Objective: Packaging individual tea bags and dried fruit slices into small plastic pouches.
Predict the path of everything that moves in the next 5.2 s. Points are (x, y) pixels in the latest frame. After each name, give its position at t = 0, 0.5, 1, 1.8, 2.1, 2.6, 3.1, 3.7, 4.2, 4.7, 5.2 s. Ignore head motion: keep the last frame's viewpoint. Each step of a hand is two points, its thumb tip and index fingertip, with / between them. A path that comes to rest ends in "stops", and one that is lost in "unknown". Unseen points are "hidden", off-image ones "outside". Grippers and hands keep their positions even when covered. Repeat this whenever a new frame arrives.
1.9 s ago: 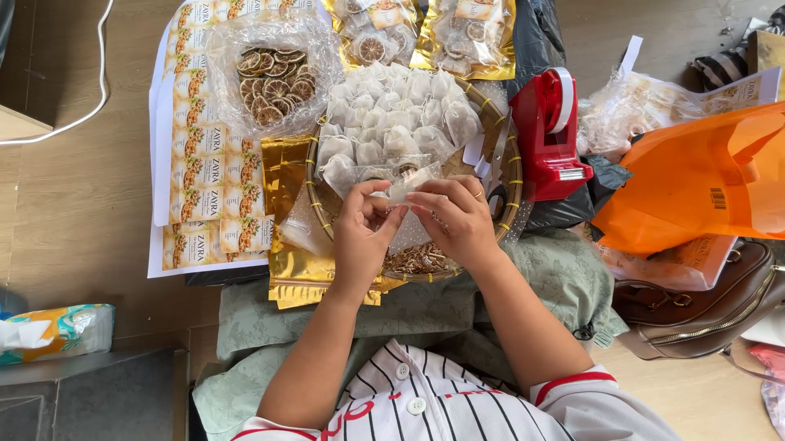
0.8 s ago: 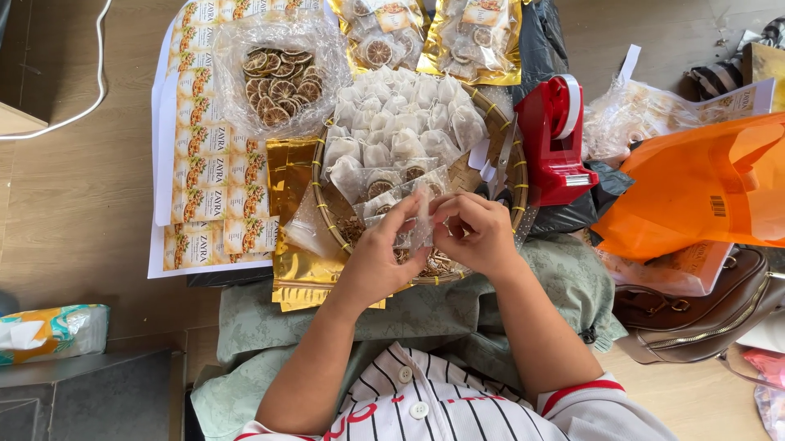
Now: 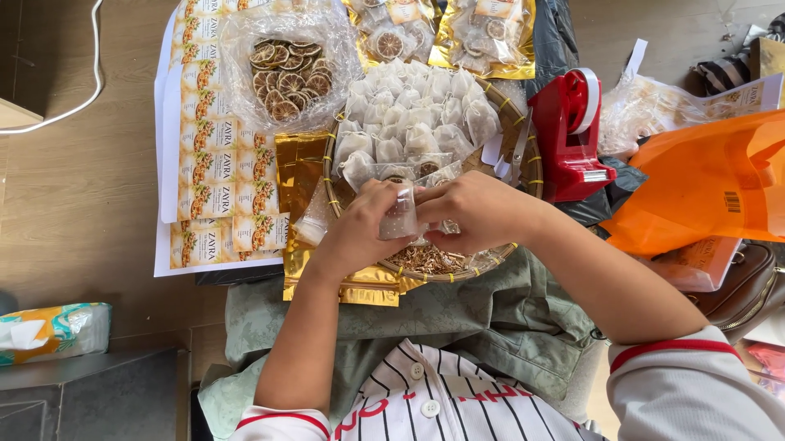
small clear plastic pouch: (397, 212) (396, 206) (403, 195) (401, 197) (392, 199) (384, 189) (373, 184) (372, 183) (367, 183) (312, 177) (303, 178)
left hand: (417, 242)/(407, 205) (416, 234)/(404, 182) (410, 205)/(408, 163) (426, 213)/(403, 163) (424, 225)/(400, 164) (405, 220)/(393, 168) (382, 220)/(375, 160) (383, 210)/(372, 162) (383, 200)/(366, 162) (338, 191)/(285, 158) (336, 190)/(276, 166)
right hand: (436, 231)/(423, 227) (427, 229)/(411, 215) (414, 204)/(415, 183) (437, 186)/(420, 137) (442, 211)/(403, 143) (425, 200)/(380, 123) (417, 188)/(367, 115) (412, 183)/(364, 111) (430, 145)/(385, 94) (398, 148)/(386, 144) (362, 176)/(351, 155)

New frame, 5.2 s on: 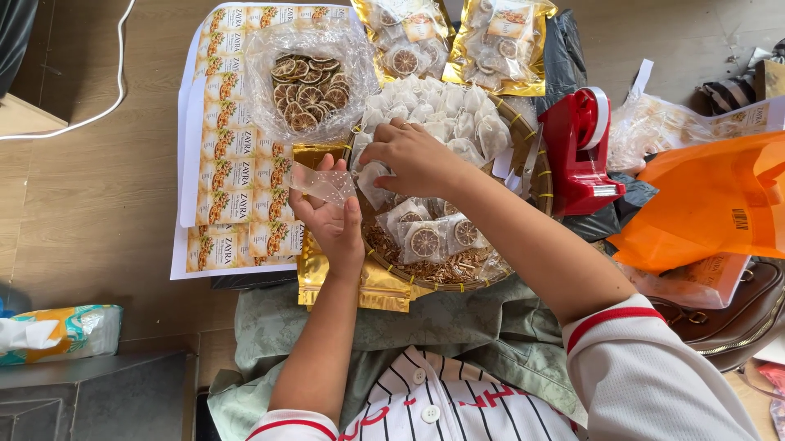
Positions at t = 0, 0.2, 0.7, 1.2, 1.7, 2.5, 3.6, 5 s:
small clear plastic pouch: (324, 185) (325, 183) (354, 186) (410, 194) (411, 197) (413, 200) (417, 195) (428, 196)
white tea bag: (374, 185) (374, 188) (412, 161) (445, 172) (429, 191) (424, 200) (435, 196) (428, 193)
left hand: (355, 197)/(299, 173) (356, 197)/(299, 173) (388, 202)/(327, 166) (428, 208)/(403, 166) (428, 211)/(403, 163) (431, 212)/(394, 157) (425, 215)/(382, 158) (424, 219)/(418, 196)
right hand: (378, 185)/(368, 164) (379, 182)/(374, 171) (424, 157)/(431, 145) (459, 162)/(471, 147) (448, 179)/(457, 163) (448, 195)/(434, 186) (445, 187)/(440, 184) (444, 204)/(446, 189)

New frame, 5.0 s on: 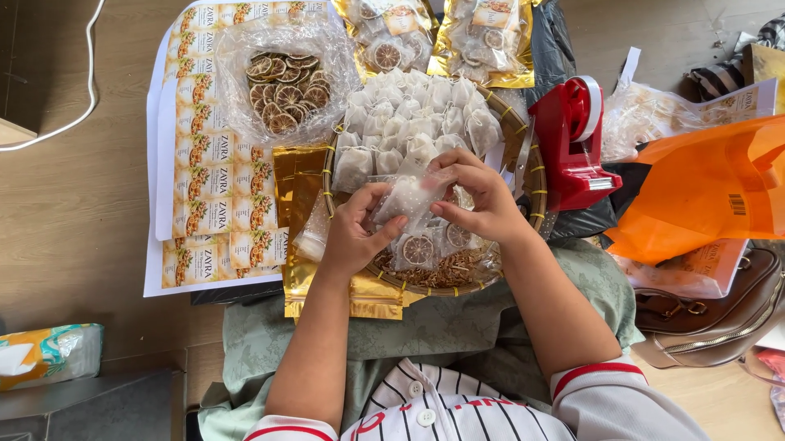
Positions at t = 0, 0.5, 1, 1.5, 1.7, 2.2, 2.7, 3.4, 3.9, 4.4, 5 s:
small clear plastic pouch: (408, 200) (410, 200) (412, 198) (406, 198) (399, 194) (374, 190) (316, 178) (236, 177) (244, 178) (288, 183) (398, 205)
white tea bag: (404, 201) (405, 203) (407, 202) (401, 202) (395, 199) (374, 196) (317, 180) (240, 179) (249, 179) (287, 184) (396, 209)
dried lime slice: hidden hidden hidden hidden hidden hidden hidden hidden hidden (318, 114) (423, 179)
left hand: (406, 223)/(399, 199) (404, 221)/(397, 199) (408, 225)/(401, 201) (401, 218)/(393, 193) (399, 214)/(385, 180) (418, 210)/(346, 157) (344, 194)/(293, 160) (276, 182)/(218, 166) (289, 184)/(229, 161) (318, 191)/(261, 160) (417, 232)/(383, 175)
right hand: (426, 208)/(427, 191) (444, 211)/(428, 187) (450, 175)/(445, 163) (437, 181)/(423, 175) (426, 187)/(421, 178) (400, 183)/(392, 175) (325, 124)/(324, 134) (300, 111)/(289, 113) (282, 102)/(270, 92) (332, 108)/(327, 91) (431, 176)/(436, 171)

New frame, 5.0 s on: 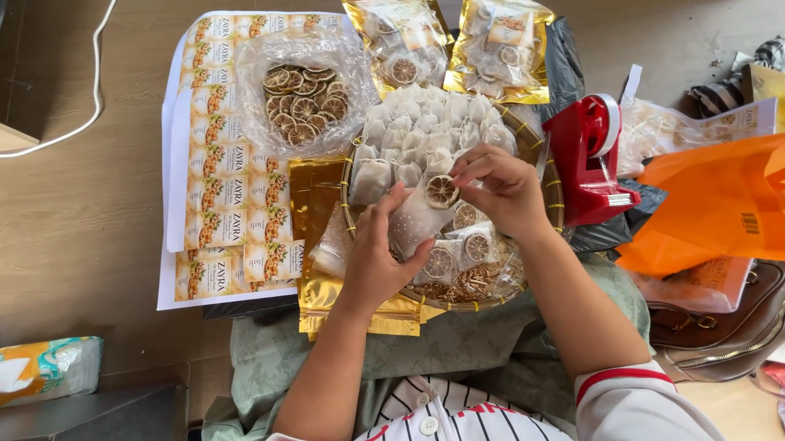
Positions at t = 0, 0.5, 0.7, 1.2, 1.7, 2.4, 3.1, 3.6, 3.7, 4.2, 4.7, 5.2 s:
dried lime slice: (442, 191) (435, 210) (431, 217) (430, 213) (425, 218) (437, 206) (426, 216) (415, 225) (414, 225) (414, 228) stops
left hand: (434, 244)/(402, 186) (439, 244)/(412, 191) (438, 242)/(412, 193) (443, 236)/(417, 192) (445, 240)/(418, 195) (416, 233)/(412, 204) (419, 235)/(408, 200) (420, 238)/(407, 195) (420, 238)/(407, 195) (421, 241)/(408, 193) (415, 238)/(410, 204) (417, 234)/(412, 212)
right hand: (450, 188)/(456, 183) (451, 205)/(454, 205) (455, 208)/(450, 211) (442, 219)/(443, 206) (439, 224)/(441, 207) (443, 209)/(446, 193) (443, 209)/(435, 199) (441, 225)/(434, 208) (439, 226)/(431, 208) (440, 229)/(431, 169) stops

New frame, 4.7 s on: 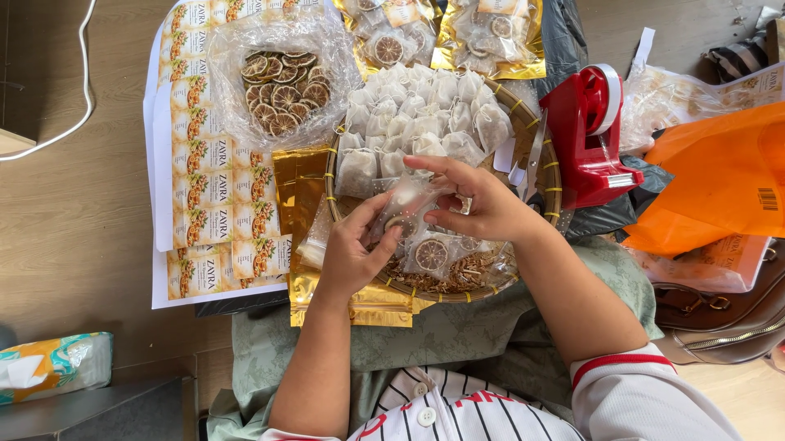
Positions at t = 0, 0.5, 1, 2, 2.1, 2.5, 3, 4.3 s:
small clear plastic pouch: (402, 209) (401, 212) (401, 211) (401, 213) (401, 215) (399, 215) (398, 216) (404, 227)
white tea bag: (396, 217) (398, 218) (398, 218) (397, 221) (397, 221) (396, 222) (395, 222) (403, 231)
dried lime slice: (397, 225) (396, 225) (397, 224) (396, 228) (396, 229) (396, 231) (394, 229) (401, 247)
left hand: (401, 231)/(395, 196) (403, 227)/(397, 204) (400, 224)/(395, 201) (400, 227)/(394, 203) (399, 228)/(393, 204) (401, 226)/(395, 204) (399, 223)/(391, 202) (398, 230)/(400, 229)
right hand: (428, 218)/(408, 158) (430, 220)/(413, 159) (426, 220)/(415, 154) (420, 226)/(400, 170) (419, 227)/(399, 173) (416, 224)/(398, 174) (425, 205)/(422, 160) (421, 226)/(416, 213)

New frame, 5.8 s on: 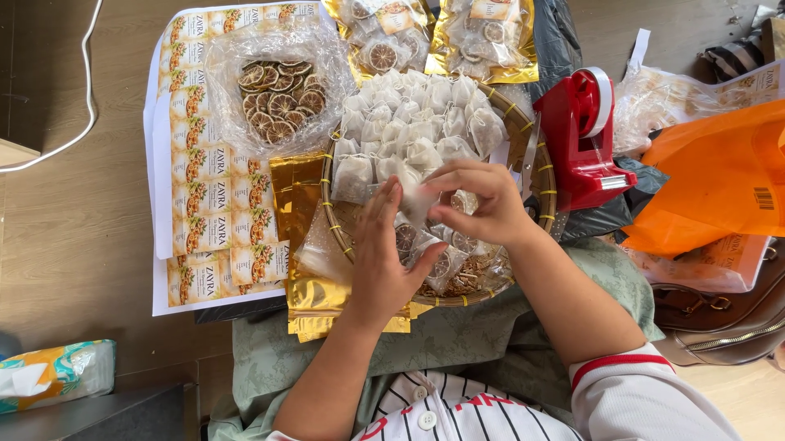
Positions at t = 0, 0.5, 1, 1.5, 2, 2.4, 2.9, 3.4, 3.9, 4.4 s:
small clear plastic pouch: (413, 205) (397, 209) (397, 212) (398, 214) (398, 214) (401, 215) (401, 217) (398, 224) stops
white tea bag: (412, 209) (398, 216) (393, 227) (395, 225) (396, 224) (398, 225) (398, 231) stops
left hand: (449, 241)/(400, 185) (407, 234)/(394, 198) (405, 233)/(399, 201) (407, 231)/(402, 204) (409, 228)/(406, 205) (411, 232)/(403, 211) (414, 233)/(406, 208) (411, 231)/(411, 212) (411, 232)/(410, 212) (398, 227)/(403, 211)
right hand: (428, 210)/(427, 195) (415, 210)/(412, 185) (408, 226)/(398, 210) (412, 214)/(401, 204) (412, 220)/(400, 206) (408, 224)/(398, 211) (417, 216)/(396, 207) (419, 215)/(398, 198) (417, 211)/(392, 184) (409, 212)/(397, 192)

